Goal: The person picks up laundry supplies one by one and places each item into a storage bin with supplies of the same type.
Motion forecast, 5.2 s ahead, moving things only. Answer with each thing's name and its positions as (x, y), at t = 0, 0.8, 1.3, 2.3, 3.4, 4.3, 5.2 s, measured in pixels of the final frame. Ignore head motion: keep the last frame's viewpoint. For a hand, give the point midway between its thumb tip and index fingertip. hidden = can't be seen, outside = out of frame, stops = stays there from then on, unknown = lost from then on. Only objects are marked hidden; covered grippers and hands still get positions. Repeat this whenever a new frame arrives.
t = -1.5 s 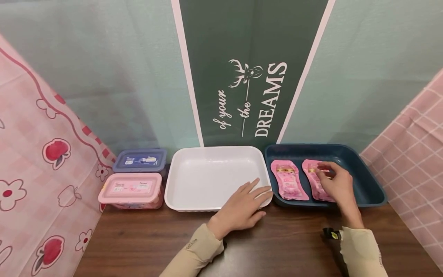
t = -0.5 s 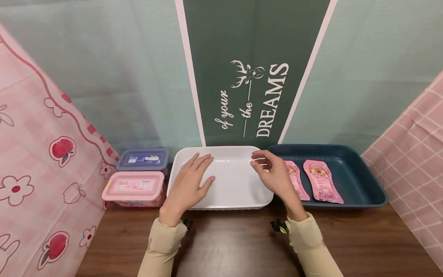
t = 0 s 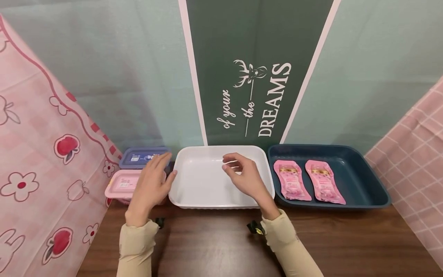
pink laundry pod box: (130, 186) (141, 185) (143, 186) (142, 187) (139, 196) stops
left hand: (176, 164) (123, 175) (127, 178) (127, 181) (115, 191) (109, 188) (102, 184)
right hand: (226, 164) (176, 185) (165, 197) (156, 206) (161, 204) (164, 199) (166, 196)

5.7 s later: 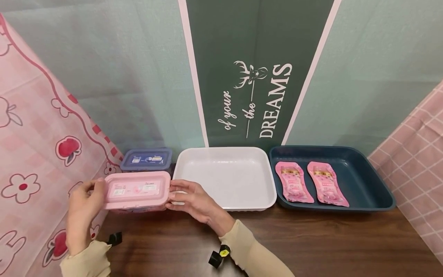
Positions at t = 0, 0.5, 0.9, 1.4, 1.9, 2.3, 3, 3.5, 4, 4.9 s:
pink laundry pod box: (137, 190) (136, 189) (143, 184) (156, 176) (170, 168) (185, 163) (203, 157) (207, 156) (212, 156) (217, 156)
left hand: (102, 183) (99, 182) (110, 179) (125, 174) (142, 166) (159, 159) (177, 153) (183, 155) (188, 155) (195, 159)
right hand: (170, 193) (172, 189) (179, 182) (192, 172) (207, 162) (221, 157) (239, 154) (241, 154) (245, 154) (248, 155)

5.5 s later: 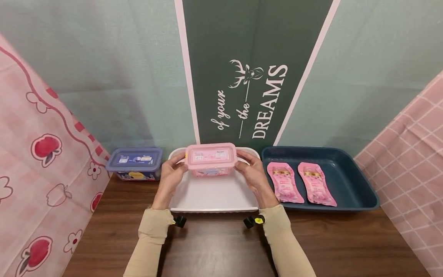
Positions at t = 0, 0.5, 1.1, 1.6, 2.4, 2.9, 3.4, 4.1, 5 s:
blue laundry pod box: (135, 163) (135, 163) (135, 163) (135, 163) (137, 163) (135, 165) (132, 173) (127, 194) (123, 221)
left hand: (188, 161) (189, 161) (189, 161) (180, 156) (148, 166) (147, 173) (144, 182) (135, 204) (132, 232)
right hand: (240, 158) (240, 160) (239, 159) (240, 157) (231, 157) (212, 169) (191, 184) (163, 194) (155, 214)

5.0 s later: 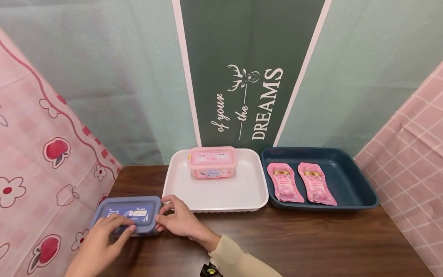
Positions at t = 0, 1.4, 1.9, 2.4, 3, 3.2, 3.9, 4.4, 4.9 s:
blue laundry pod box: (127, 215) (159, 230) (180, 231) (192, 231) (205, 229) (208, 228) (210, 229) (211, 225) (209, 212)
left hand: (136, 230) (133, 228) (153, 232) (167, 231) (180, 228) (183, 227) (184, 231) (185, 226) (180, 210)
right hand: (158, 212) (193, 225) (214, 227) (228, 229) (240, 228) (244, 229) (248, 232) (250, 226) (248, 211)

